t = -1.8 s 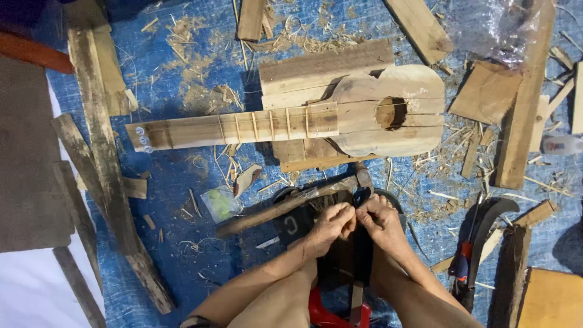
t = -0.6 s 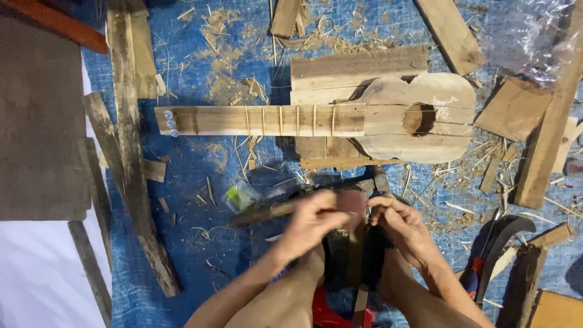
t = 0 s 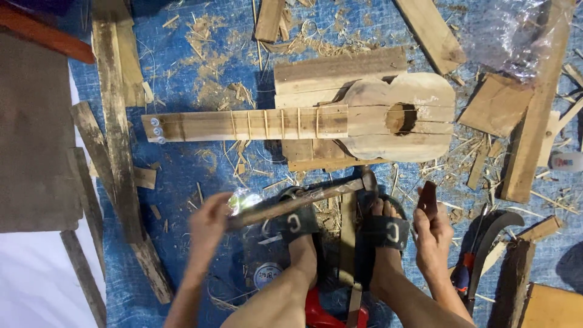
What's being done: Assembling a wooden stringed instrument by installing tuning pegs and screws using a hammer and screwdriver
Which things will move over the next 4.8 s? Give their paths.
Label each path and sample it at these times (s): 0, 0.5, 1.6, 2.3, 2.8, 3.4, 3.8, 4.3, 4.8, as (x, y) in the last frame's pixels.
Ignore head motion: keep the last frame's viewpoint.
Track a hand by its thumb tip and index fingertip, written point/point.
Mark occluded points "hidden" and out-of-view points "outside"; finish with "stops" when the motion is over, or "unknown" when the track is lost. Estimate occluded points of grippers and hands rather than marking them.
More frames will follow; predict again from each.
reddish-brown sandpaper piece: (428, 199) (449, 181) (407, 143) (397, 147) (400, 145) (425, 150) (412, 149) (432, 148) (432, 148)
left hand: (225, 203)/(230, 193) (266, 169)/(263, 153) (310, 169)/(316, 137) stops
right hand: (419, 206)/(416, 214) (438, 183)/(451, 162) (408, 165)/(398, 153) (396, 158)/(384, 142) (406, 165)/(392, 147) (425, 169)/(417, 152) (394, 172)/(404, 147) (432, 174)/(425, 149) (427, 164)/(420, 147)

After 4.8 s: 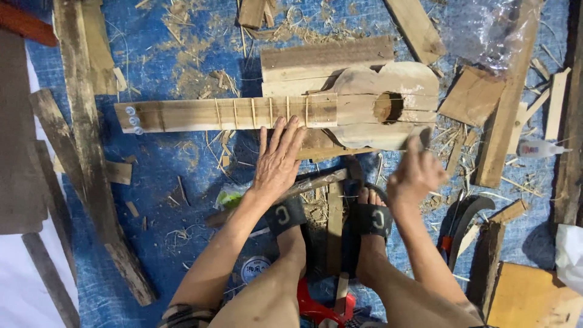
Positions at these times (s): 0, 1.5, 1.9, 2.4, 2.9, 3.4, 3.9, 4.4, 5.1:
reddish-brown sandpaper piece: (421, 138) (351, 128) (386, 131) (406, 144) (335, 192) (321, 192) (195, 167) (132, 144) (126, 139)
left hand: (299, 161)/(305, 128) (295, 163)/(305, 129) (296, 163)/(304, 130) (319, 164)/(306, 132) (327, 175)/(329, 174) (319, 175)/(320, 171) (199, 159)/(205, 154) (142, 134)/(134, 133) (142, 127)/(124, 127)
right hand: (416, 153)/(410, 137) (357, 145)/(345, 134) (382, 155)/(376, 135) (410, 156)/(407, 145) (355, 186)/(336, 189) (360, 181)/(352, 183) (366, 185)/(356, 184) (359, 188)/(350, 186) (358, 190)/(348, 189)

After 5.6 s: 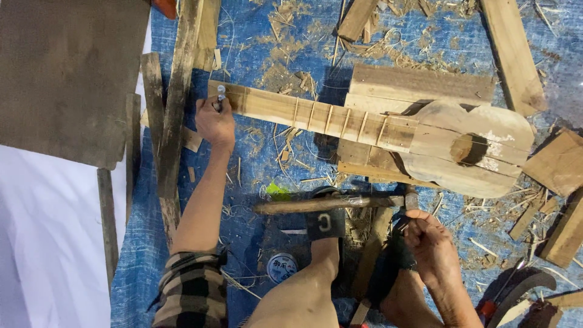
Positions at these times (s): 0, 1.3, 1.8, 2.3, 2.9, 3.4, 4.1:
left hand: (224, 100)/(221, 102) (224, 94)/(220, 100) (224, 87)/(220, 90) (225, 84)/(223, 89) (224, 84)/(212, 103) (229, 84)/(224, 88) (222, 86)/(224, 93)

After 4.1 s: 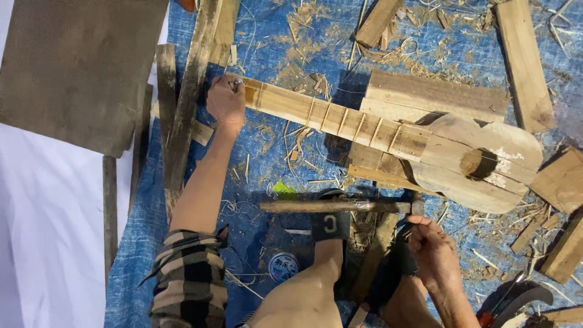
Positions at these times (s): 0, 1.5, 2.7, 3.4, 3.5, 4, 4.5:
left hand: (238, 82)/(239, 89) (241, 95)/(236, 93) (238, 92)/(236, 93) (241, 101)/(235, 100) (241, 103)/(235, 99) (238, 103)/(235, 101) (236, 98)/(232, 104)

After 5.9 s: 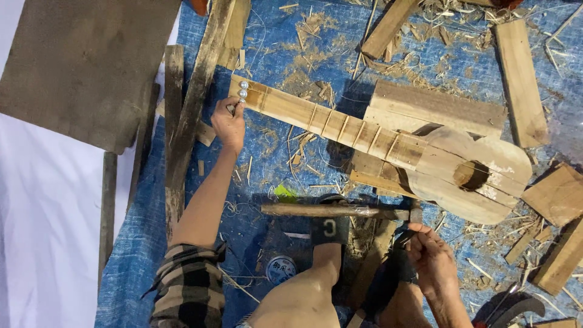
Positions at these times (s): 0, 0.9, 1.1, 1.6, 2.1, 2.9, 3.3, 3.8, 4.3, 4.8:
small wooden guitar: (402, 151) (402, 148) (421, 152) (505, 163) (529, 173) (556, 194) (558, 195) (551, 193) outside outside
reddish-brown sandpaper piece: (230, 109) (230, 120) (232, 124) (317, 141) (324, 164) (392, 198) (393, 201) (384, 196) (464, 242) (467, 249)
silver tuning screw with washer: (241, 102) (253, 103) (253, 103) (253, 103) (253, 103) (469, 225) (476, 227) (474, 219) outside outside
silver tuning screw with washer: (243, 94) (243, 94) (243, 94) (243, 94) (243, 94) (243, 94) (243, 94) (243, 94) (243, 94) (504, 252)
left hand: (240, 104)/(239, 99) (231, 97)/(233, 100) (242, 100)/(239, 103) (341, 132)/(336, 126) (348, 149)/(343, 155) (443, 197)/(416, 197) (442, 204)/(420, 203) (431, 196)/(407, 199) (553, 274)/(495, 243) (548, 280)/(501, 249)
right hand: (422, 233)/(410, 227) (457, 224)/(462, 222) (486, 224)/(491, 229) (567, 237)/(573, 225) (511, 218)/(512, 206) (476, 234)/(490, 212) (473, 234)/(487, 222) (461, 225)/(471, 217) outside/(578, 242) (561, 266)/(573, 258)

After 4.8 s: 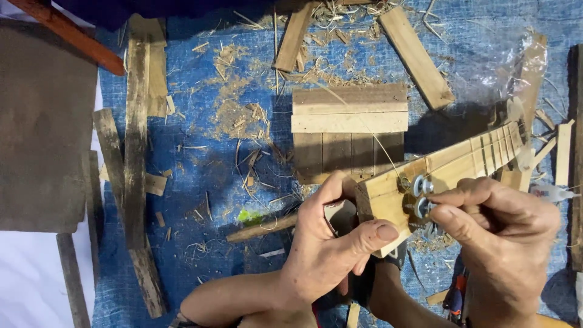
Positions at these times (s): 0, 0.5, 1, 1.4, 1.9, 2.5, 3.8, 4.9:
small wooden guitar: (474, 157) (460, 157) (458, 154) (452, 149) (446, 146) (441, 143) (453, 140) (442, 140)
reddish-brown sandpaper piece: (342, 220) (333, 222) (332, 222) (320, 207) (317, 206) (309, 196) (293, 163) (268, 162)
silver tuning screw with washer: (417, 222) (417, 222) (417, 222) (417, 222) (402, 208) (386, 193) (468, 139) (353, 152)
silver tuning screw with washer: (424, 208) (416, 208) (416, 208) (416, 208) (400, 193) (333, 137) stops
silver tuning screw with washer: (422, 186) (422, 186) (410, 186) (392, 169) stops
left hand: (394, 225)/(371, 211) (383, 223)/(365, 214) (377, 223)/(368, 204) (359, 198)/(347, 198) (359, 202)/(349, 194) (345, 193)/(338, 187) (304, 139)/(305, 137) (337, 153)/(335, 152)
right hand: (429, 208)/(437, 198) (444, 199)/(434, 186) (418, 188)/(425, 183) (423, 211)/(427, 192) (409, 198)/(408, 195) (398, 203)/(406, 195) (467, 133)/(466, 147) (361, 159)/(364, 157)

